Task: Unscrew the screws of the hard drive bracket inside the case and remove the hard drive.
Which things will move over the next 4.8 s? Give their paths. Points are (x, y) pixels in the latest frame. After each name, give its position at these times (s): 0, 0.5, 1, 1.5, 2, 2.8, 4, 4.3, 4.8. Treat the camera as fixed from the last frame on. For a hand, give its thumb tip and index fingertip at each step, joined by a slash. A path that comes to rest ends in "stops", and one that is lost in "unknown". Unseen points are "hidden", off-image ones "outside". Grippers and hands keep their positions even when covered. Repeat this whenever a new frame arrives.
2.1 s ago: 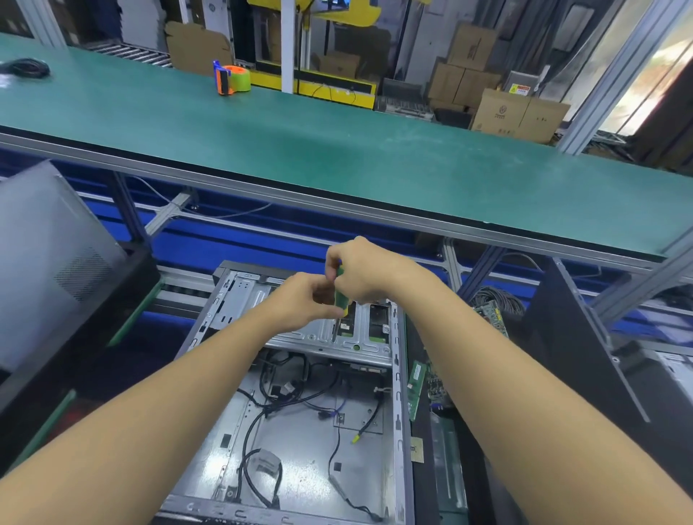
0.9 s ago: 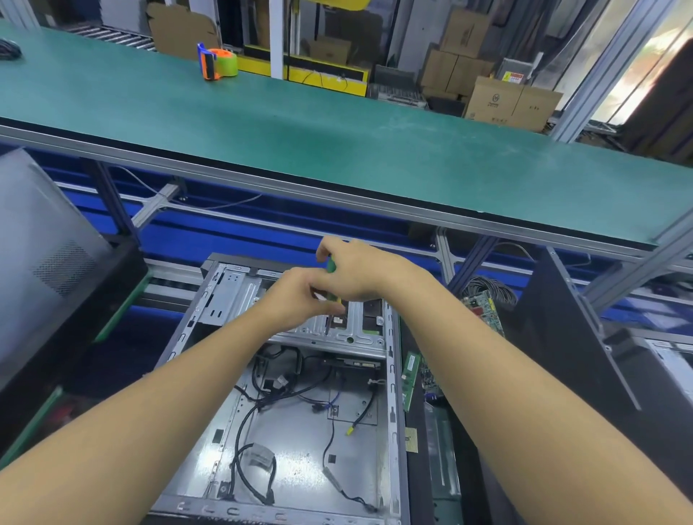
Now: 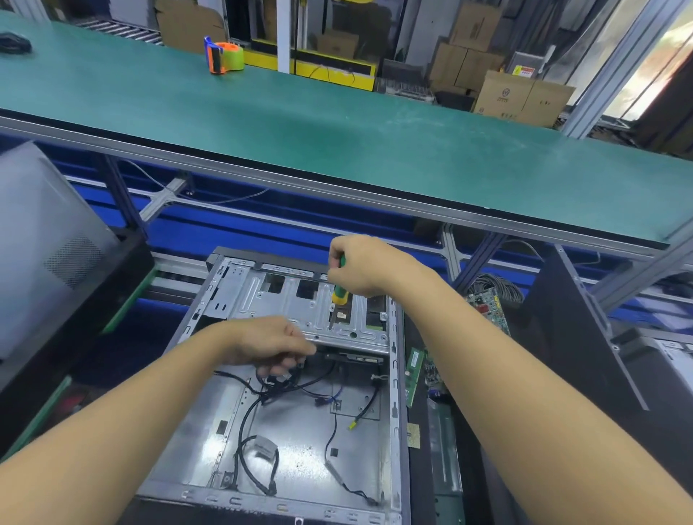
green and yellow screwdriver: (340, 293) (354, 278) (484, 300) (538, 358) (423, 279) (407, 285) (399, 288) stops
left hand: (316, 350)/(295, 358) (329, 324)/(319, 310) (439, 391)/(445, 393) (465, 392)/(478, 405) (326, 386)/(315, 403) (349, 336)/(350, 335) stops
right hand: (336, 270)/(335, 271) (352, 247)/(353, 251) (493, 271)/(490, 275) (548, 325)/(548, 323) (425, 248)/(443, 246) (408, 255)/(423, 255) (403, 272)/(394, 268) (410, 251)/(412, 251) (411, 259)/(406, 255)

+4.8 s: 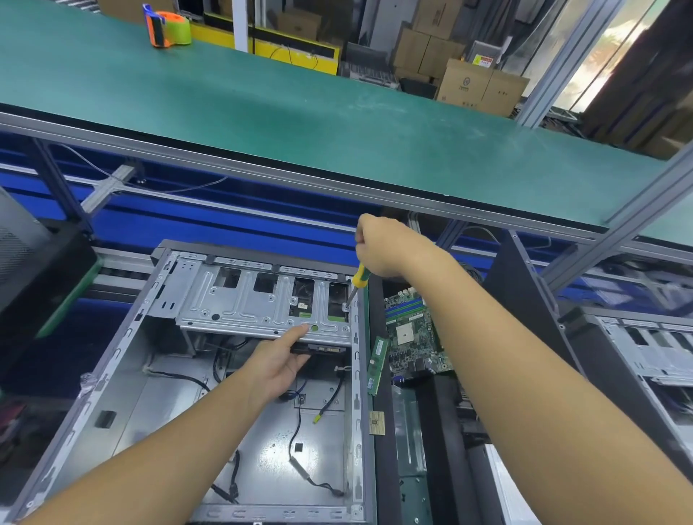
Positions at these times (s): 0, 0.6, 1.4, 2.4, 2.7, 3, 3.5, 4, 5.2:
green and yellow screwdriver: (361, 276) (355, 278) (353, 278) (357, 279) (349, 275) (356, 275) (366, 262) (446, 289) (340, 282)
left hand: (310, 327)/(311, 326) (310, 328)/(310, 326) (319, 342)/(323, 341) (318, 349)/(315, 346) (316, 349)/(310, 345) (313, 347)/(310, 348) (322, 308)/(314, 293) (395, 346)/(400, 350) (283, 344)/(275, 380)
right hand: (371, 248)/(366, 244) (343, 252)/(353, 243) (357, 266)/(348, 253) (341, 243)/(362, 241) (344, 259)/(348, 244) (364, 241)/(365, 243) (370, 222)/(381, 228) (462, 248)/(474, 257) (347, 300)/(341, 290)

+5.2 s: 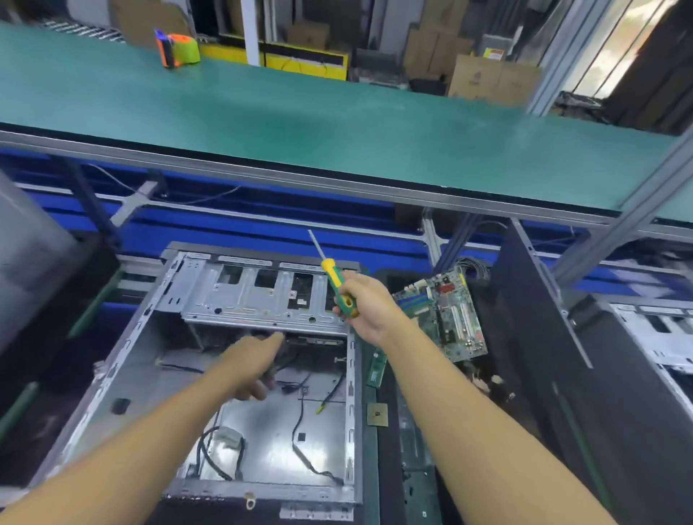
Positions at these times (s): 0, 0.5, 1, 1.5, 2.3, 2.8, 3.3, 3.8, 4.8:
green and yellow screwdriver: (332, 274) (332, 279) (337, 279) (406, 279) (562, 469) (542, 435) (419, 401) (356, 421) hidden
hard drive with green circuit board: (314, 319) (314, 339) (274, 409) (358, 313) (529, 481) (533, 493) (535, 481) stops
left hand: (279, 335)/(273, 370) (307, 342)/(305, 338) (265, 400)/(266, 395) (350, 323)/(349, 303) (515, 473)/(500, 467) (503, 438)/(471, 439) (405, 339)/(416, 338) (332, 350)/(344, 341) (242, 403)/(249, 396)
right hand: (340, 291)/(334, 281) (336, 299)/(326, 287) (323, 314)/(321, 288) (386, 284)/(396, 298) (568, 497)/(559, 475) (544, 449)/(542, 439) (416, 404)/(417, 396) (353, 420)/(366, 415) (358, 444)/(376, 422)

